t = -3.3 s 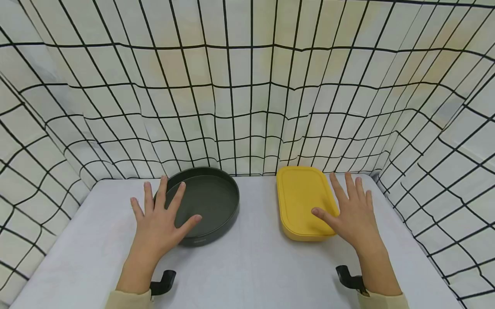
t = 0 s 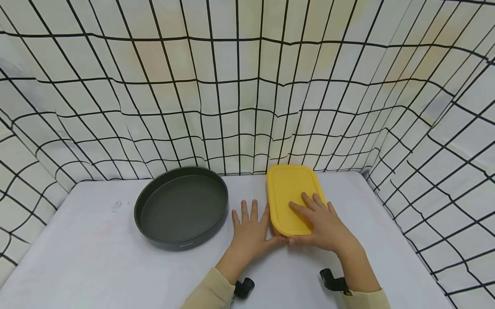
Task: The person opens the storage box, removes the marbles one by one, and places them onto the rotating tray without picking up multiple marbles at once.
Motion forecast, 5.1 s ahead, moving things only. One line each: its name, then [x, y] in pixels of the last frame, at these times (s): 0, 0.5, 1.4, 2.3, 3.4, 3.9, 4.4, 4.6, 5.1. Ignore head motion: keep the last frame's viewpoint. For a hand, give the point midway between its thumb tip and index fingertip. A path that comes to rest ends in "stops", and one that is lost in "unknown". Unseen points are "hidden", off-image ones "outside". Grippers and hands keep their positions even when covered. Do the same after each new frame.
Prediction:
yellow storage box lid: [297, 200] [297, 200] [298, 198] [301, 189] [303, 186] [310, 186] [341, 193] [350, 194] [356, 194]
right hand: [279, 221] [281, 221] [273, 222] [279, 211] [290, 200] [303, 198] [334, 207] [343, 207] [352, 207]

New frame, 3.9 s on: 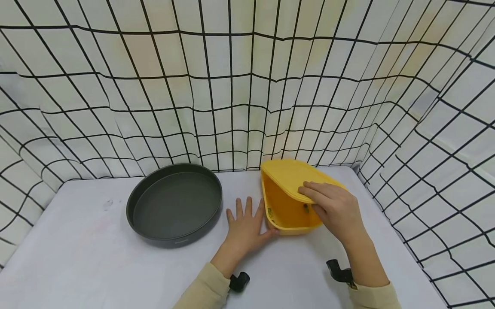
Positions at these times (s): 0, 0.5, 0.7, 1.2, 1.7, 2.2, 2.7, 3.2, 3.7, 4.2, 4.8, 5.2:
yellow storage box lid: [303, 181] [333, 188] [341, 188] [347, 188] [347, 188] [348, 189] [344, 195] [342, 200] stops
right hand: [296, 193] [327, 201] [335, 201] [343, 201] [343, 199] [342, 199] [336, 215] [332, 225] [320, 216] [304, 194] [278, 190] [269, 192]

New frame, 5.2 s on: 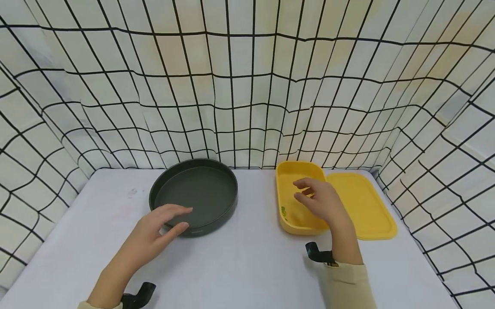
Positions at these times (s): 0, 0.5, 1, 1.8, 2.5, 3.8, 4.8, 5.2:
green glass marble: [283, 209] [283, 209] hidden hidden hidden [261, 189] hidden hidden
left hand: [183, 218] [178, 229] [174, 229] stops
right hand: [284, 190] [276, 201] [273, 208] [273, 208] [275, 207] [252, 185] [201, 195] [200, 207]

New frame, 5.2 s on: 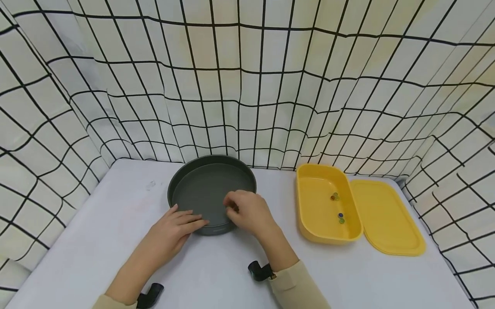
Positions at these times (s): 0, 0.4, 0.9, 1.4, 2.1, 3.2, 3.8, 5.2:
right hand: [218, 206] [216, 210] [216, 211] [216, 211] [282, 199] [313, 201] [310, 202] [310, 212]

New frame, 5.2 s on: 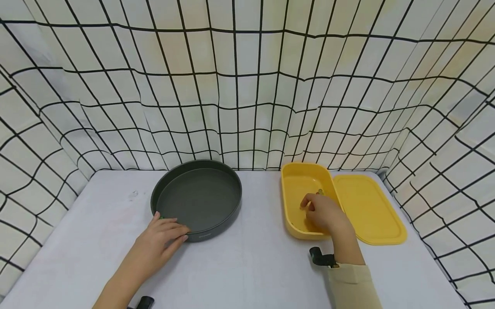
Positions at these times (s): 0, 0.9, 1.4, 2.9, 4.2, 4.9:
blue glass marble: hidden [285, 198] [266, 204] hidden hidden hidden
right hand: [296, 210] [270, 198] [252, 202] [210, 213] [262, 192] [282, 216]

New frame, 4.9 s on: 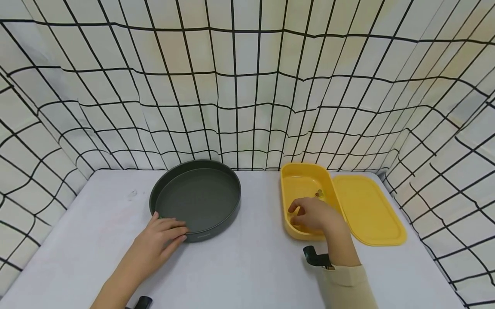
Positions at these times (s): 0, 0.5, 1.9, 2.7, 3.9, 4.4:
small glass marble: hidden hidden hidden [281, 194] [236, 201] hidden
right hand: [281, 216] [283, 223] [282, 205] [272, 192] [226, 200] [216, 204]

